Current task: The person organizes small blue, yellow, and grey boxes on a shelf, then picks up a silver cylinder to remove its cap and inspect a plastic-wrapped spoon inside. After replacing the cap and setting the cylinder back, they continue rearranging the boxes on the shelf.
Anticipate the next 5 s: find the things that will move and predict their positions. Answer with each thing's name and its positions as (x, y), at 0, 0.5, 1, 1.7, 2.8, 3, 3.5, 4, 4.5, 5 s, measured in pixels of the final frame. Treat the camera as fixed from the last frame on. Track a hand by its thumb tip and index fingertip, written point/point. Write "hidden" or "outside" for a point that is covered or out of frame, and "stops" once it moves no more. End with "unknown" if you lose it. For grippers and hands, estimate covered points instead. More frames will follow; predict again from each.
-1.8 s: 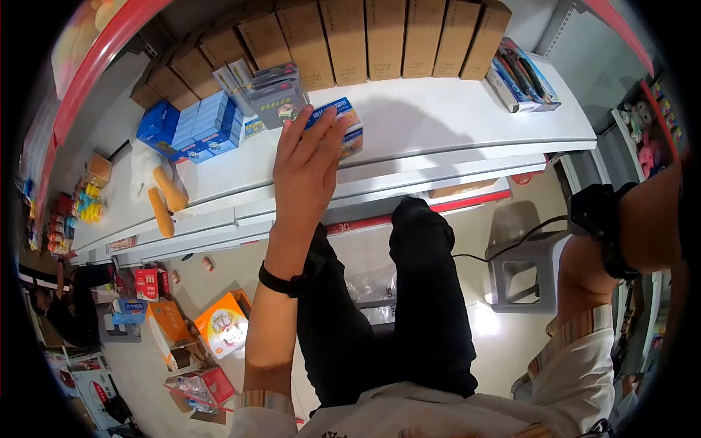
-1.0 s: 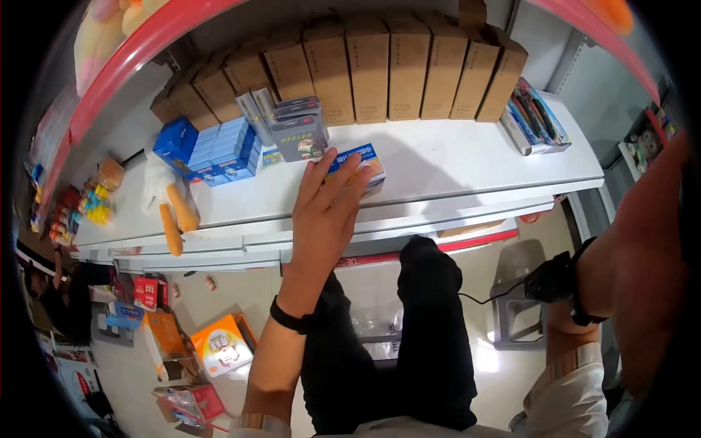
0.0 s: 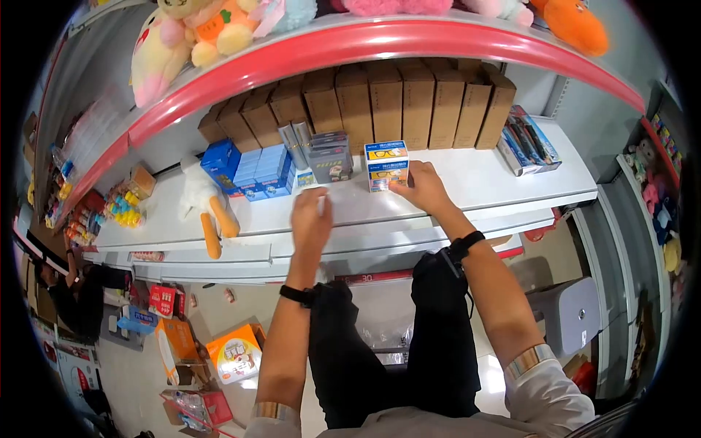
stack of blue and yellow lens wipe boxes: (387, 166) (374, 148) (368, 149) stops
left hand: (330, 202)/(326, 190) (318, 196)/(310, 179) (316, 193)/(306, 175) (311, 194)/(304, 186) (287, 175)/(244, 168) (288, 176)/(247, 168) (289, 174)/(253, 162) stops
right hand: (389, 188)/(402, 174) (382, 173)/(397, 162) (376, 173)/(393, 160) (378, 170)/(392, 161) (376, 173)/(387, 162) (377, 173)/(389, 164) (383, 172)/(390, 164) stops

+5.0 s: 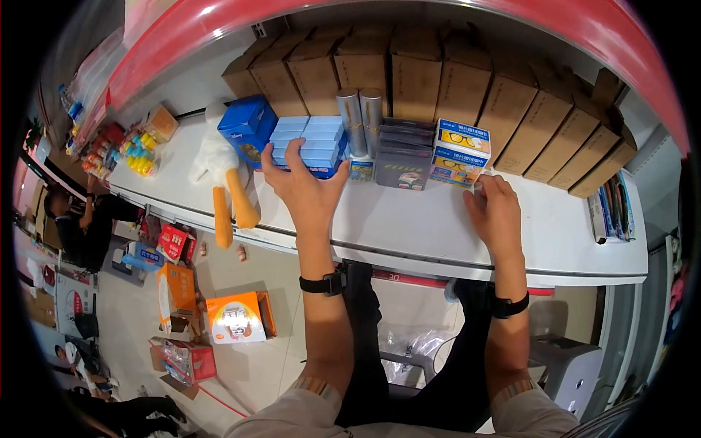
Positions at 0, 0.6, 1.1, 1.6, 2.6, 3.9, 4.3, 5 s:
bunch of small light blue boxes: (306, 157) (309, 157) (308, 156) (306, 160) (290, 202) (471, 208) (492, 205) (512, 181)
left hand: (342, 166)/(297, 140) (347, 166)/(303, 139) (344, 167)/(307, 141) (342, 166)/(305, 145) (236, 234)/(261, 167) (440, 217)/(439, 170) (456, 215)/(457, 186) (497, 213)/(483, 169)
right hand: (468, 197)/(477, 186) (470, 198)/(478, 183) (469, 197)/(478, 183) (469, 197)/(478, 184) (476, 191)/(483, 180) (481, 231)/(491, 193) (507, 225)/(519, 193) (530, 196)/(549, 170)

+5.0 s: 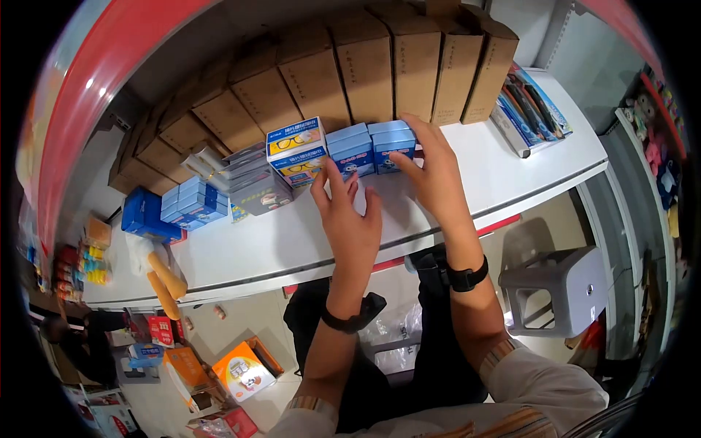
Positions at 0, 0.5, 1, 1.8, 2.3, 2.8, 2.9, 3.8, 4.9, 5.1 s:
bunch of small light blue boxes: (370, 149) (366, 138) (365, 136) stops
bunch of small light blue boxes: (196, 205) (196, 205) (196, 205) (196, 205) (194, 201) (193, 210) (192, 208) (197, 213) (209, 228) (209, 226)
left hand: (369, 189)/(327, 156) (379, 190)/(364, 159) (387, 194)/(372, 162) (209, 202)/(183, 198) (213, 204)/(179, 193) (214, 206)/(178, 203) (216, 204)/(180, 201) (210, 206)/(178, 204) (227, 224)/(180, 218) (228, 224)/(178, 221)
right hand: (394, 155)/(404, 117) (400, 153)/(409, 140) (387, 153)/(388, 149) (386, 156)/(387, 150) (384, 157)/(386, 153) (384, 160)/(384, 154) stops

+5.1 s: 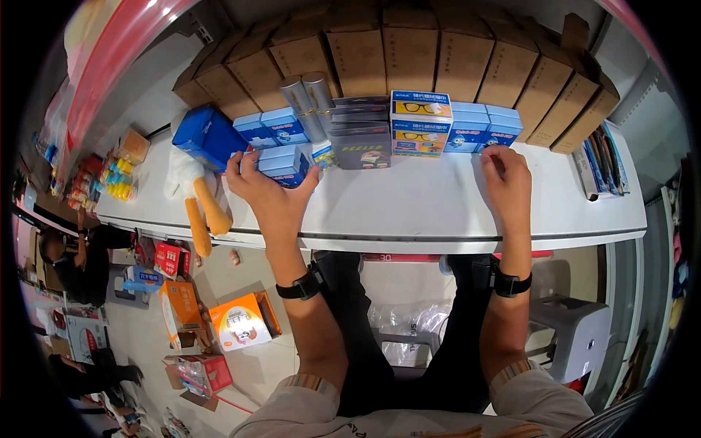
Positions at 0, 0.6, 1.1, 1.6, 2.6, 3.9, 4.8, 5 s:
bunch of small light blue boxes: (278, 166) (275, 168) (304, 186) (406, 183) (484, 163) (487, 145) stops
left hand: (310, 170)/(254, 150) (301, 173)/(262, 151) (334, 193)/(292, 160) (429, 199)/(405, 160) (454, 182)/(441, 154) (462, 186)/(465, 167) (266, 157)/(264, 116) (266, 158)/(267, 114)
right hand: (488, 160)/(487, 155) (486, 160)/(487, 154) (487, 161)/(487, 155) (453, 232)/(450, 178) (497, 187)/(510, 150) (494, 163)/(507, 151) (524, 150)/(511, 161) (529, 152)/(515, 154)

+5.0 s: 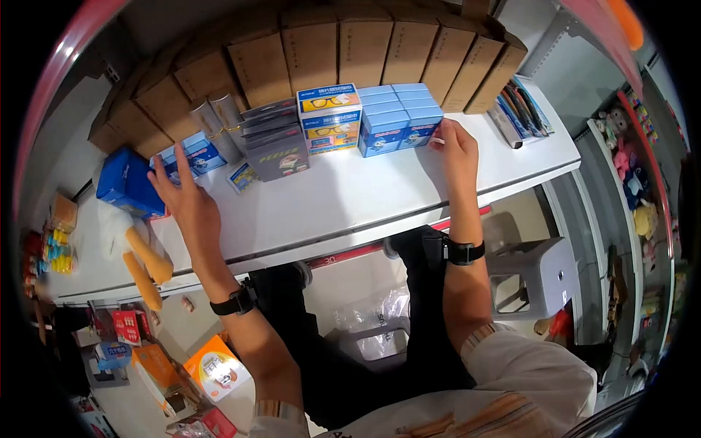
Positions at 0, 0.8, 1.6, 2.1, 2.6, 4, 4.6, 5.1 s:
small light blue box: (422, 130) (429, 137) (446, 103) (444, 94) (447, 88) stops
small light blue box: hidden (423, 118) (423, 118) (423, 118) (423, 118) (461, 108) (476, 100) (476, 100)
pair of small light blue boxes: (191, 158) (199, 166) (198, 171) (202, 174) (222, 217) (347, 158) (357, 173) (403, 161)
left hand: (188, 190)/(180, 144) (193, 174)/(180, 162) (194, 182)/(178, 169) (195, 185)/(180, 175) (208, 216)/(192, 205) (323, 181)/(324, 172) (338, 183)/(333, 159) (383, 181)/(372, 160)
right hand: (445, 119)/(431, 124) (440, 144)/(437, 133) (437, 118)/(449, 109) (440, 133)/(432, 109) (450, 129)/(442, 120) (449, 122)/(459, 114) (456, 118)/(455, 116) (413, 181)/(415, 161)

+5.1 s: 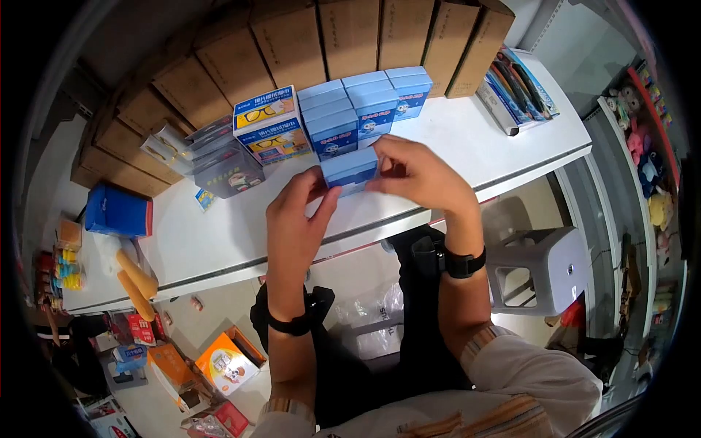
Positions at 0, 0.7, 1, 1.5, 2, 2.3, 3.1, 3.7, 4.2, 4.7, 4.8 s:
pair of small light blue boxes: (350, 171) (392, 157) (426, 119) (416, 110) stops
small light blue box: (334, 140) (334, 140) (334, 140) (334, 140) (334, 140) (334, 140) (381, 134) (462, 110) (454, 95) (442, 79) (443, 78)
left hand: (336, 192)/(322, 170) (347, 193)/(339, 173) (344, 194)/(340, 176) (343, 193)/(342, 177) (335, 190)/(334, 172) (337, 189)/(328, 164) (341, 197)/(349, 177) (348, 201)/(351, 178) stops
right hand: (371, 189)/(372, 165) (399, 165)/(400, 146) (431, 133)/(434, 120) (416, 123)/(429, 116) (408, 125)/(428, 115) (411, 129)/(430, 131) (366, 163)/(393, 122) (440, 110)/(472, 100) (448, 108)/(476, 98) (435, 109)/(438, 93) (434, 106)/(436, 93)

